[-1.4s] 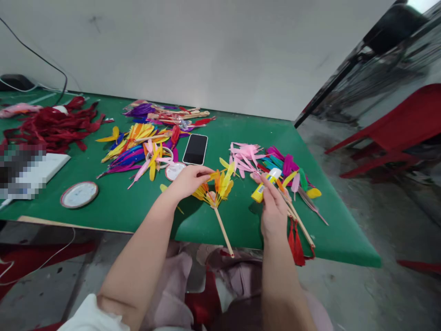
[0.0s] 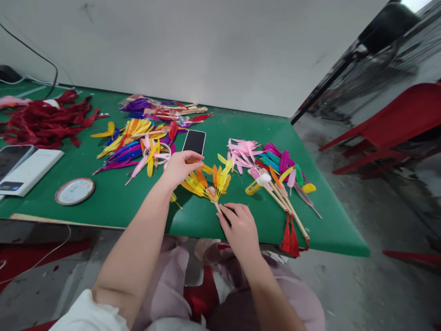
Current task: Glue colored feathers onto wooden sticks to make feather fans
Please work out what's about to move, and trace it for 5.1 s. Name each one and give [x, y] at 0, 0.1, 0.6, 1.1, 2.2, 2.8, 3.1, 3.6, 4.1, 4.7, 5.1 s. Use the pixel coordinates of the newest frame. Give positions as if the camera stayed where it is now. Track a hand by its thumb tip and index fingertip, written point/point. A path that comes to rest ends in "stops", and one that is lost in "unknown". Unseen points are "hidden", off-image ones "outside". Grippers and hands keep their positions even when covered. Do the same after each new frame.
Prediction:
yellow and orange feather fan with wooden handle: [214, 200] [216, 200] [222, 197] [221, 194] [216, 198] stops
yellow feather: [206, 169] [207, 168] [204, 175] [203, 171] [202, 183] stops
left hand: [204, 164]/[204, 159] [203, 165]/[204, 160] [201, 171]/[203, 162] [198, 165]/[199, 156] [198, 177]/[197, 157] [200, 180]/[199, 159] [199, 180]/[198, 160] [197, 173]/[195, 161] [196, 182]/[197, 165] [193, 168]/[193, 161] [199, 179]/[196, 163]
right hand: [220, 213]/[218, 206] [224, 211]/[222, 208] [236, 207]/[234, 207] [235, 206]/[232, 204] [226, 201]/[223, 192] [226, 200]/[220, 194] stops

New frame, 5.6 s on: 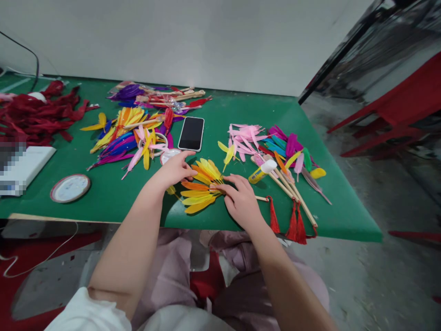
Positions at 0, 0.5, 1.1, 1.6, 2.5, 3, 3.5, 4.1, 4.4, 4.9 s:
left hand: [198, 173]/[196, 155] [197, 165]/[194, 154] [198, 173]/[196, 154] [198, 174]/[196, 154] [198, 171]/[195, 153] [196, 170]/[192, 152] [194, 173]/[193, 155] [193, 172]/[192, 154] [191, 165]/[189, 152] [194, 166]/[191, 153]

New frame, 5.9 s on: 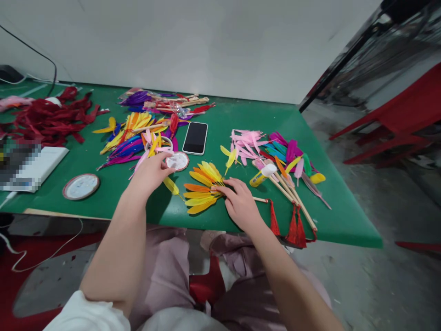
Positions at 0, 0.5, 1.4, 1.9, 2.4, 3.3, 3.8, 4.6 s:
yellow feather: [232, 159] [232, 159] [232, 159] [232, 159] [215, 159] [220, 157] [220, 158] [205, 165]
left hand: [175, 170]/[174, 157] [170, 183]/[168, 169] [178, 171]/[180, 165] [196, 157]/[198, 152] [195, 153]/[199, 149] [189, 153]/[193, 149] [190, 153]/[194, 149] [201, 158]/[201, 159]

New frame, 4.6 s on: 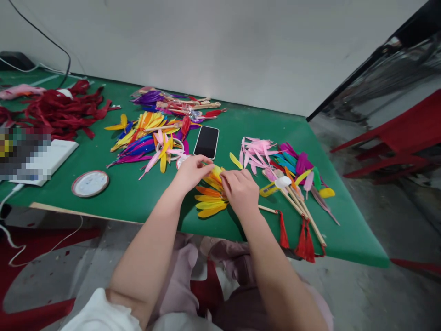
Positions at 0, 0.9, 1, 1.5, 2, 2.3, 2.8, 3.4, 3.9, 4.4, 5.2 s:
yellow glue tube with white tip: [276, 186] [276, 186] [276, 186] [276, 186] [276, 186] [276, 186] [276, 186] [276, 186] [276, 186] [283, 181] [298, 172]
yellow feather: [218, 172] [222, 179] [223, 179] [222, 179] [222, 179] [222, 179] [222, 179] [225, 181] [234, 193] [236, 183] [254, 202]
left hand: [216, 165]/[214, 165] [208, 180]/[209, 175] [208, 179]/[209, 175] [208, 183]/[208, 176] [202, 174]/[201, 165] [205, 180]/[205, 169] [206, 179]/[206, 168] [218, 179]/[224, 167] [243, 193]/[248, 193] [249, 169]/[264, 162] [256, 195]/[270, 195]
right hand: [222, 176]/[221, 175] [241, 194]/[237, 192] [240, 194]/[236, 192] [236, 198]/[227, 195] [236, 199]/[226, 194] [235, 199]/[226, 195] [240, 196]/[232, 193] [232, 195]/[230, 193] [251, 201]/[248, 196] unknown

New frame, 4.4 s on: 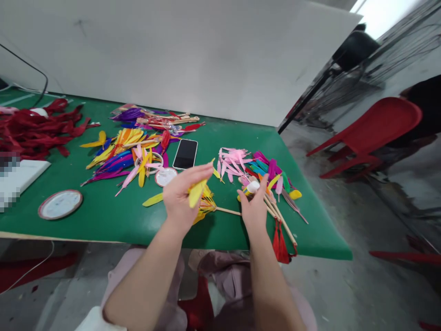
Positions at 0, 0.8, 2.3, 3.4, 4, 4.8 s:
yellow glue tube with white tip: [251, 187] [260, 178] [261, 177] [243, 178] stops
yellow feather: [198, 191] [222, 208] [219, 194] [212, 194] [207, 192] [210, 195]
left hand: [209, 178]/[217, 171] [223, 201]/[235, 200] [221, 188]/[209, 182] [220, 187]/[221, 183] [216, 184]/[218, 183] [218, 185]/[222, 180]

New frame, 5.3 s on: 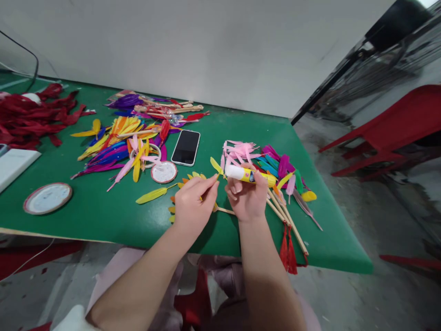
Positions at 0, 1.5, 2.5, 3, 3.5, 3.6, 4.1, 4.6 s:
right hand: [255, 169]/[242, 167] [250, 171]/[240, 167] [249, 169]/[239, 168] [249, 170]/[239, 168] [254, 170]/[243, 167] [252, 171]/[241, 166] [245, 171]/[236, 167] [242, 170]/[235, 167]

